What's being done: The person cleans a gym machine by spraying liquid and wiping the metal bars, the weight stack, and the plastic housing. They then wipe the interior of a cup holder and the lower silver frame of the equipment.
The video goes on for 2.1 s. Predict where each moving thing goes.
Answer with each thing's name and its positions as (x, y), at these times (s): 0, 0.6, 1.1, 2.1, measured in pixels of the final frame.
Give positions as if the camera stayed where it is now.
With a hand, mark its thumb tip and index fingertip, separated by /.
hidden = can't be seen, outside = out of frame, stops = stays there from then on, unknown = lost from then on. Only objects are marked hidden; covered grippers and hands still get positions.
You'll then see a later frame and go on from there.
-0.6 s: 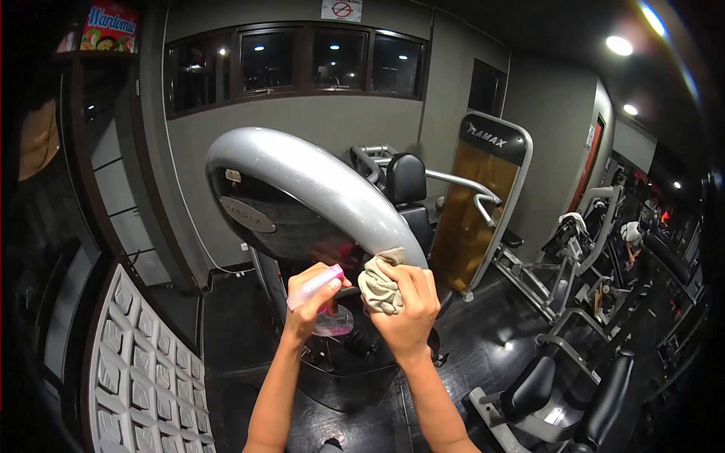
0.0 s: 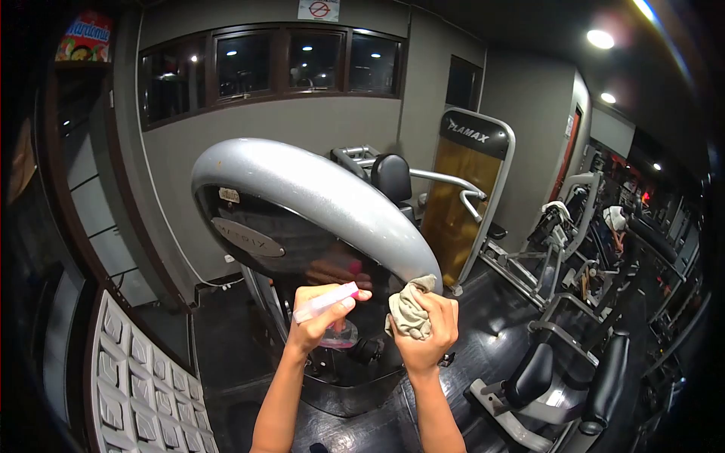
clear spray bottle with pink nozzle: (333, 313) (323, 322) (316, 325) (302, 325)
beige cleaning cloth: (411, 309) (423, 316) (381, 332) (355, 321)
left hand: (351, 300)/(362, 293) (347, 312)/(351, 312) (343, 318)/(340, 317) (325, 309)/(324, 321)
right hand: (396, 309)/(412, 290) (409, 313)/(427, 299) (366, 335)/(381, 317) (344, 323)/(357, 303)

